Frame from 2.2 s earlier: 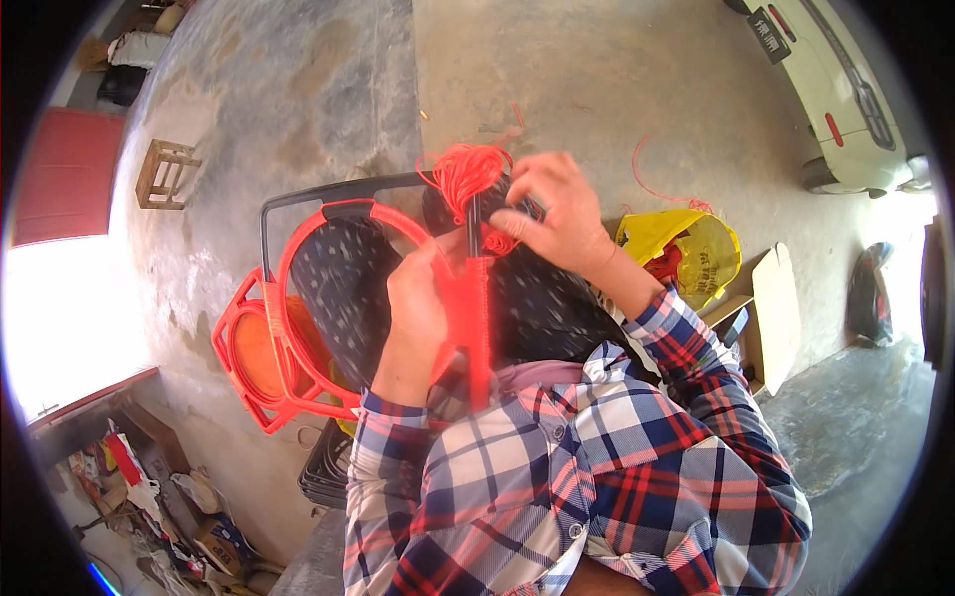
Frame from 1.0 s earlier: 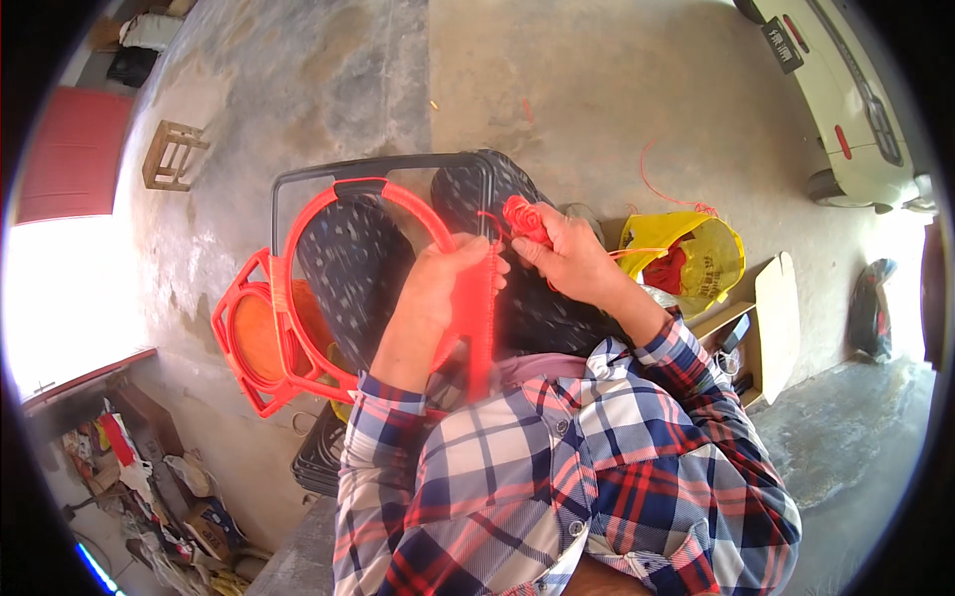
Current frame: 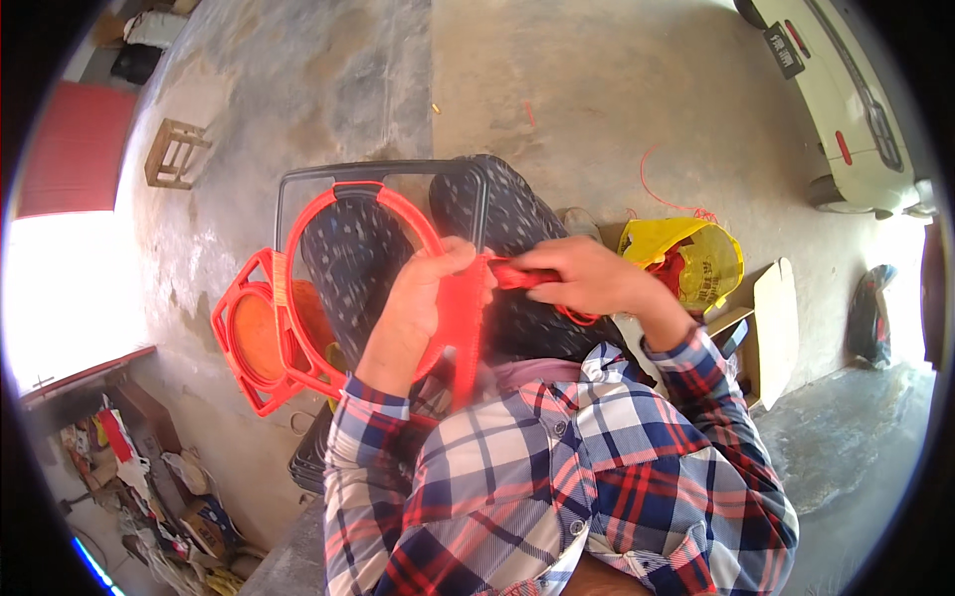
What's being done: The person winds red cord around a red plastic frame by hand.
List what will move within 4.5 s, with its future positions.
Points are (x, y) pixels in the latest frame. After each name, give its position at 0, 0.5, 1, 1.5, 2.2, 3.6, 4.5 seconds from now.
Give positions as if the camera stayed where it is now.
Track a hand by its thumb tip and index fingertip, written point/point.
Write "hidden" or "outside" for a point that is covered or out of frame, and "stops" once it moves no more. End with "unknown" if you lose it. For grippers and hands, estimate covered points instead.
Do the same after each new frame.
bundle of red cord: (528, 277) (515, 165) (621, 274) (667, 212) (588, 192) (833, 280) (539, 261)
right hand: (542, 285)/(531, 258) (509, 176)/(509, 155) (634, 273)/(637, 265) (680, 187)/(676, 196) (565, 202)/(566, 198) (882, 280)/(876, 270) (534, 265)/(525, 254)

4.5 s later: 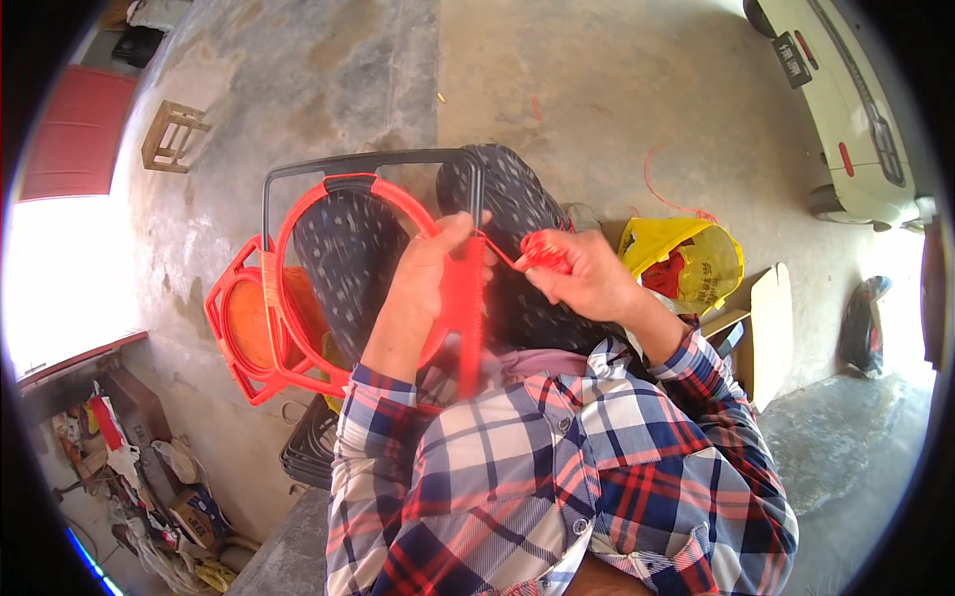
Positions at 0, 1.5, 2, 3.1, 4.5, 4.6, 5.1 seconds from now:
bundle of red cord: (546, 253) (781, 275) (542, 230) (485, 166) (575, 230) (570, 262) (518, 235)
left hand: (464, 222)/(478, 229) (450, 227)/(462, 229) (466, 234)/(479, 236) (434, 217)/(470, 197) (481, 227)/(492, 235) (479, 221)/(489, 228) (461, 246)/(471, 248)
right hand: (541, 258)/(532, 246) (802, 235)/(792, 251) (526, 228)/(521, 220) (526, 185)/(541, 169) (552, 247)/(554, 245) (569, 272)/(571, 267) (512, 259)/(495, 227)

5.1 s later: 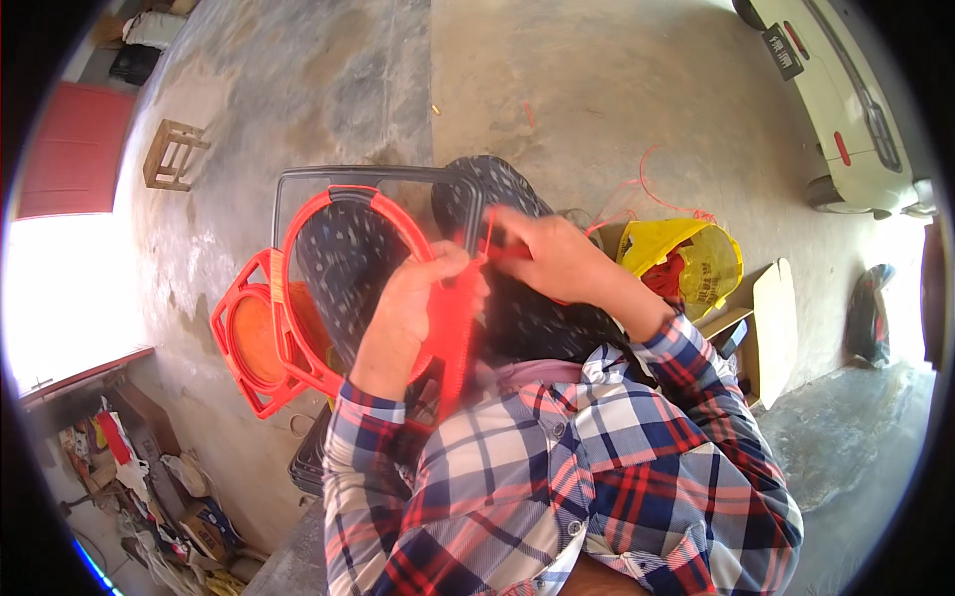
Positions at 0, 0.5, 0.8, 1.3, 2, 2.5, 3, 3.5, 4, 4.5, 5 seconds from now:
red plastic ring frame with black rim: (373, 285) (369, 286) (360, 289) (371, 284) (363, 283) (374, 285) (379, 278) (365, 285) (370, 282) (362, 288) (353, 294)
bundle of red cord: (510, 244) (503, 217) (733, 249) (572, 210) (622, 220) (486, 188) (485, 185) (831, 297) (652, 217) (666, 266) (718, 253)
left hand: (455, 258)/(465, 259) (463, 248)/(463, 251) (443, 242)/(452, 243) (456, 246)/(461, 248) (453, 241)/(454, 245) (430, 232)/(450, 211) (473, 237)/(494, 244) (456, 231)/(464, 237) (470, 237)/(478, 242) (454, 232)/(464, 235) (432, 233)/(437, 236)
right hand: (505, 269)/(489, 238) (547, 227)/(544, 206) (748, 224)/(747, 238) (567, 212)/(554, 205) (604, 212)/(601, 208) (489, 196)/(498, 179) (532, 226)/(539, 228) (877, 291)/(869, 288) (661, 182)/(656, 187) (629, 288)/(633, 284) (704, 223)/(695, 226)

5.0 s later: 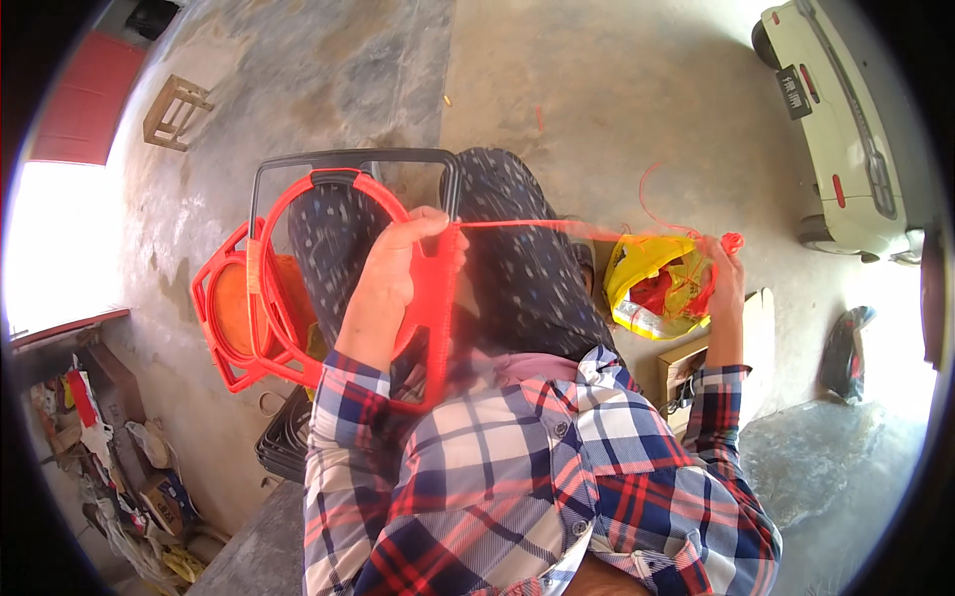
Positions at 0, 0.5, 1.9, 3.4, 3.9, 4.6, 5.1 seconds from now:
red plastic ring frame with black rim: (351, 271) (382, 264) (362, 267) (379, 261) (383, 259) (373, 260) (360, 272)
bundle of red cord: (716, 273) (489, 213) (712, 230) (508, 173) (605, 244) (566, 183) (768, 308)
left hand: (441, 218)/(445, 222) (473, 238)/(479, 244) (453, 229)/(460, 233) (445, 214)/(482, 211) (498, 234)/(502, 241) (489, 228)/(495, 234) (461, 218)/(467, 225)
right hand: (707, 242)/(697, 244) (499, 232)/(482, 191) (737, 198)/(726, 209) (519, 231)/(524, 219) (652, 283)/(647, 275) (609, 200)/(594, 194) (850, 319)/(829, 307)

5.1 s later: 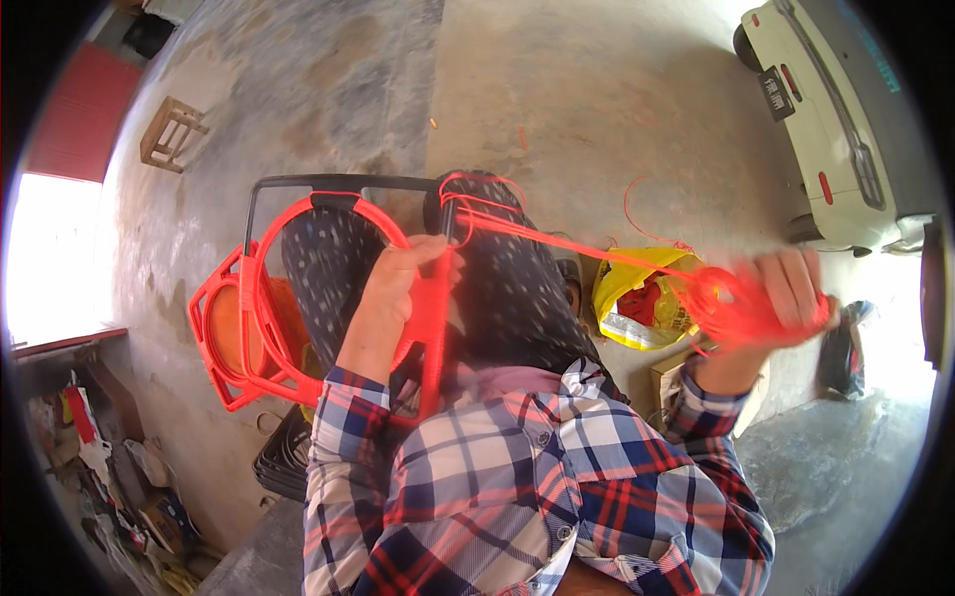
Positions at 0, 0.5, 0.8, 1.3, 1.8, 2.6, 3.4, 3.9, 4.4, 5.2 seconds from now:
red plastic ring frame with black rim: (348, 291) (360, 285) (353, 286) (361, 284) (346, 291) (338, 284) (322, 278) stops
bundle of red cord: (746, 308) (547, 240) (587, 258) (496, 245) (651, 253) (686, 227) (567, 234) (544, 245) (547, 253) (548, 276)
left hand: (444, 237)/(450, 244) (460, 246)/(464, 250) (455, 242)/(459, 248) (456, 243)/(464, 250) (431, 237)/(437, 243) (393, 229)/(385, 216) (556, 250)/(543, 240) (531, 261)/(527, 250) (529, 257)/(520, 250) (544, 279)/(534, 271)
right hand: (833, 312)/(809, 302) (551, 221)/(549, 209) (585, 248)/(595, 228) (498, 259)/(515, 243) (665, 225)/(654, 229) (703, 214)/(698, 205) (583, 237)/(576, 225) (653, 215)/(643, 210) (615, 253)/(606, 252) (561, 294)/(556, 281)

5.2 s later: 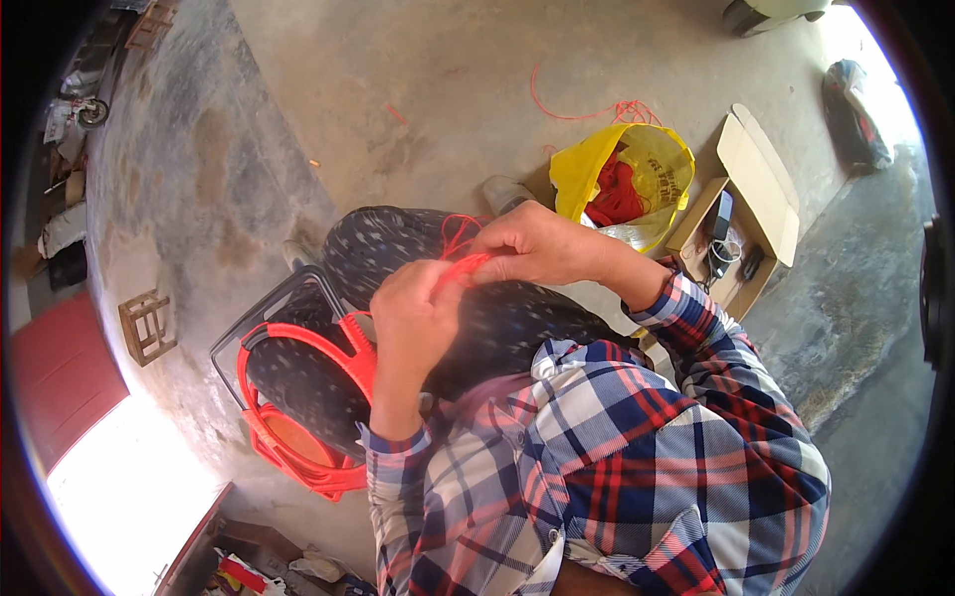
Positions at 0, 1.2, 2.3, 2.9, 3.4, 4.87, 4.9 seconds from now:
bundle of red cord: (466, 265) (463, 228) (502, 196) (501, 197) (462, 212) (464, 278) (479, 294)
left hand: (462, 273)/(450, 270) (442, 255)/(409, 219) (319, 271)/(328, 273) (382, 265)/(334, 226) (394, 266)/(435, 239) (484, 317)/(500, 308) (476, 326)/(502, 317)
right hand: (487, 275)/(480, 260) (506, 189)/(491, 181) (586, 68)/(584, 85) (492, 151)/(506, 152) (468, 282)/(476, 278) (473, 214)/(483, 229) (468, 222)/(479, 234)

